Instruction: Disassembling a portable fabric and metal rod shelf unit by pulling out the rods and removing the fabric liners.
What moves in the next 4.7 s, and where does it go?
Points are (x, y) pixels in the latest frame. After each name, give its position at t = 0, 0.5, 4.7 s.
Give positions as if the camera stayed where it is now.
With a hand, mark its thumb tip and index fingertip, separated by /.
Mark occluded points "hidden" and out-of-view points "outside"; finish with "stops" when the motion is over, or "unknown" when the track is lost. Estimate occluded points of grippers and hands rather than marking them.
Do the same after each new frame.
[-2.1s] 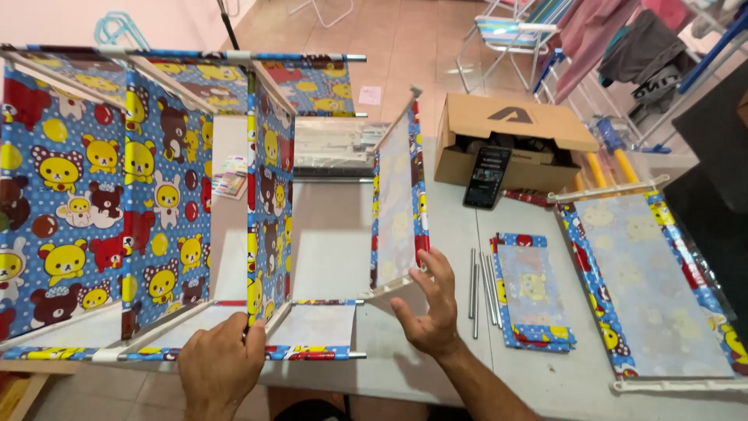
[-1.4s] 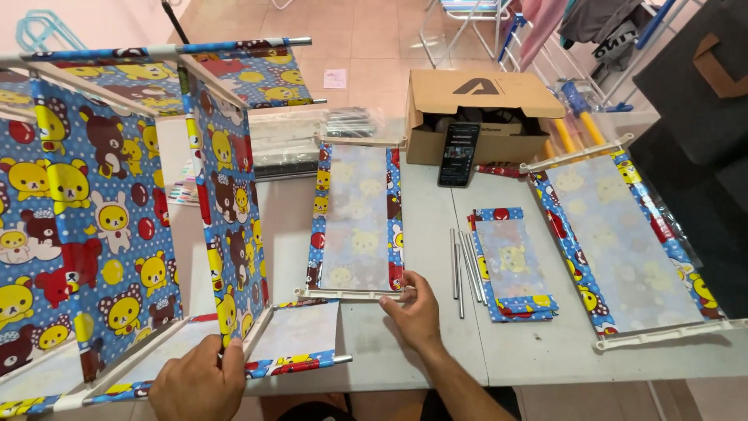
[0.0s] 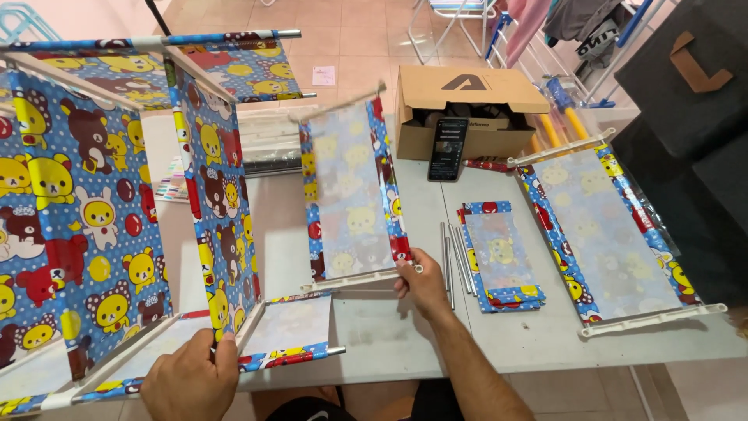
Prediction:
bear-print fabric shelf unit: (123, 216) (175, 214) hidden
fabric shelf panel with white plastic ends: (351, 193) (603, 146) (621, 235)
right hand: (399, 262)/(392, 260) (636, 285)/(639, 275) (578, 262)/(602, 272)

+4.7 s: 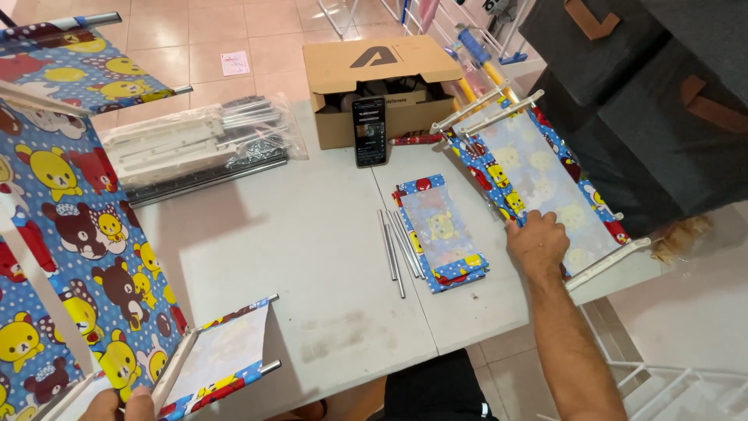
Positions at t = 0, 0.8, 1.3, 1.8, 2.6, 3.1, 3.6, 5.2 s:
bear-print fabric shelf unit: hidden hidden (41, 261) outside (62, 305) (71, 302) outside outside
fabric shelf panel with white plastic ends: (497, 181) (530, 177) (528, 188) (528, 188) (528, 188) (528, 188) (528, 188) hidden
small bear-print fabric liner: (222, 357) (222, 357) (222, 357) (240, 350) (401, 310) (432, 236) (404, 198) (404, 198)
small bear-print fabric liner: (82, 68) (82, 68) (82, 68) (82, 68) (82, 68) (82, 68) (82, 68) (303, 178)
right hand: (511, 220)/(533, 225) (513, 220)/(539, 206) (285, 418)/(271, 356) (275, 332)/(272, 343) (423, 283)/(410, 271) (448, 218)/(451, 203) (404, 223)/(406, 219) (310, 201)/(311, 167)

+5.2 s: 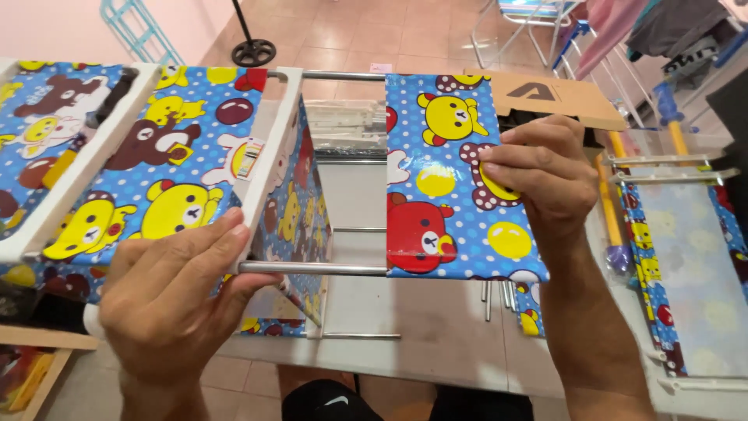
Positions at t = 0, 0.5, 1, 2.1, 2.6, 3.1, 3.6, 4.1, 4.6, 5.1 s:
bear-print fabric shelf unit: (164, 187) (207, 188) (238, 188) (191, 191) (251, 192) (175, 199) (160, 217) (187, 213) (183, 203) (204, 202)
small bear-print fabric liner: (458, 178) (587, 268) (546, 286) stops
short metal rod: (327, 269) (327, 269) (327, 269) (399, 230) (463, 268) (472, 281) (472, 281) (472, 281) (472, 281) hidden
short metal rod: (360, 336) (360, 336) (360, 336) (360, 336) (360, 336) (360, 336) (372, 326) (370, 317) (390, 323) (455, 255)
right hand: (481, 195)/(491, 167) (593, 237)/(597, 227) (543, 243)/(552, 227) (402, 243)/(396, 232) (457, 272)/(465, 255) (424, 296)/(425, 286) (342, 335)/(348, 333) (331, 326)/(349, 330) (352, 333)/(375, 334) (452, 259)/(462, 240)

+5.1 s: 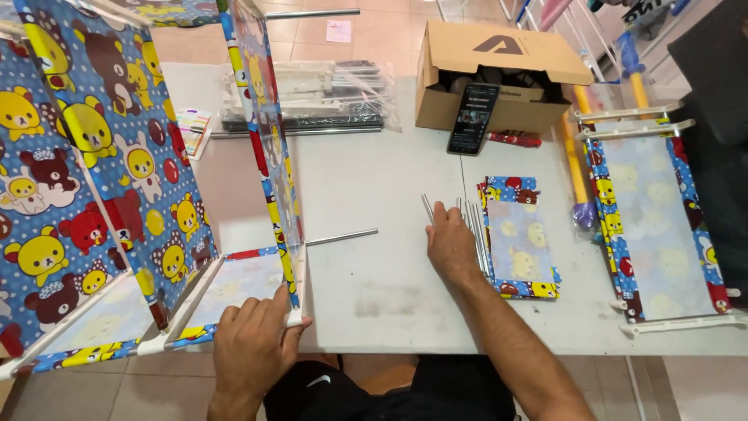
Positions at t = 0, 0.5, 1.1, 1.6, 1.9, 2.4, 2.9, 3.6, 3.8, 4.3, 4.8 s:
bear-print fabric shelf unit: (146, 187) (148, 193) (148, 231) (103, 240) (100, 244) (125, 239) (137, 233) (132, 226) (140, 223) (171, 175) (170, 183)
short metal rod: (432, 222) (454, 224) (454, 224) (454, 224) (454, 224) (454, 224) (454, 224) hidden hidden hidden hidden
short metal rod: (341, 237) (350, 282) (370, 321) (408, 297) (410, 292) (427, 286) (413, 293) (434, 231) (441, 230) stops
short metal rod: (313, 13) (313, 13) (313, 13) (313, 13) (313, 13) (313, 13) (313, 13) (313, 13) (313, 13) (387, 304) (383, 307)
left hand: (308, 315)/(284, 286) (315, 328)/(292, 301) (315, 328)/(303, 317) (327, 313)/(341, 296) (325, 303)/(343, 290) (333, 308)/(346, 294) (323, 311)/(345, 298) (311, 323)/(310, 306) (279, 350)/(271, 335) (298, 273)/(285, 254) (329, 318)/(321, 302)
right hand: (428, 225)/(437, 204) (358, 278)/(362, 263) (348, 335)/(357, 330) (344, 310)/(378, 305) (338, 307)/(363, 306) (344, 313)/(369, 311) (364, 301)/(384, 306) (423, 231)/(434, 220) (407, 238)/(419, 215) (338, 333)/(348, 315) (347, 318)/(357, 317)

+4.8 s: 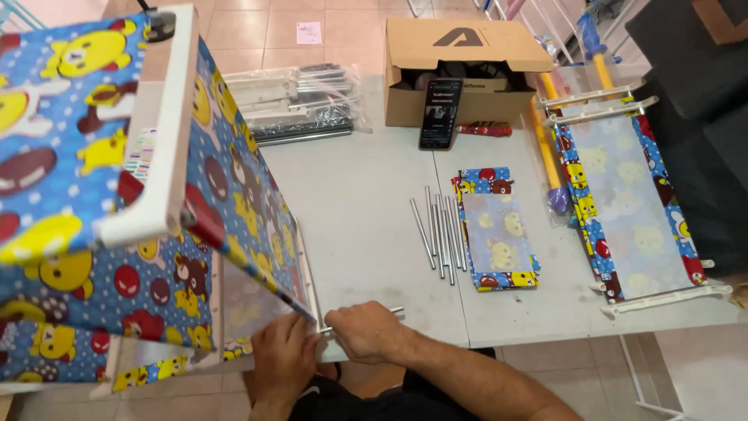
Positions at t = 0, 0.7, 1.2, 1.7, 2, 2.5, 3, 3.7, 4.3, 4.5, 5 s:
bear-print fabric shelf unit: (140, 210) (142, 202) (136, 198) (134, 198) (134, 197) (137, 197) (109, 208) (122, 221) (163, 208) stops
short metal rod: (362, 320) (361, 307) (352, 306) (350, 304) (351, 301) (354, 301) (348, 292) (349, 288) (359, 291) stops
left hand: (317, 332)/(307, 316) (308, 316)/(307, 306) (303, 319)/(302, 310) (309, 318)/(300, 311) (308, 311)/(299, 305) (315, 310)/(304, 306) (312, 306)/(298, 302) (315, 299)/(303, 297) (318, 301)/(306, 297) stops
right hand: (336, 329)/(346, 327) (328, 315)/(345, 311) (334, 315)/(360, 308) (323, 306)/(356, 313) (329, 308)/(355, 300) (337, 309)/(357, 308) (322, 301)/(346, 299) (332, 295)/(351, 290) (344, 292)/(357, 297) (347, 290)/(355, 286) (351, 293)/(358, 286)

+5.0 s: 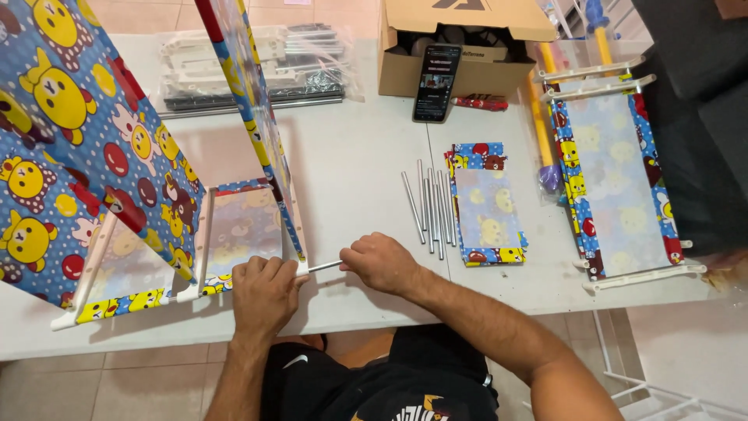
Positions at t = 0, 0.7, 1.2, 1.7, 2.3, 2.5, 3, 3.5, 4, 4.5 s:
bear-print fabric shelf unit: (140, 170) (135, 175) (135, 190) (133, 196) (132, 181) (137, 171) (118, 174) (124, 205) (129, 210) (157, 195)
short metal rod: (351, 261) (436, 212) (430, 223) hidden hidden hidden hidden hidden hidden hidden
left hand: (305, 277)/(295, 272) (301, 286)/(286, 283) (324, 318)/(306, 315) (306, 330)/(300, 324) (286, 269)/(289, 269) (281, 249)/(285, 255) (271, 245)/(269, 257) (276, 280)/(271, 286) (288, 315)/(271, 303) (231, 335)/(219, 330)
right hand: (338, 266)/(345, 260) (421, 213)/(435, 194) (333, 276)/(331, 211) (311, 277)/(300, 212) (298, 215)/(301, 171) (301, 200)/(296, 165) (269, 270)/(286, 237) (282, 292)/(295, 274) (309, 329)/(291, 291) (320, 317)/(317, 263)

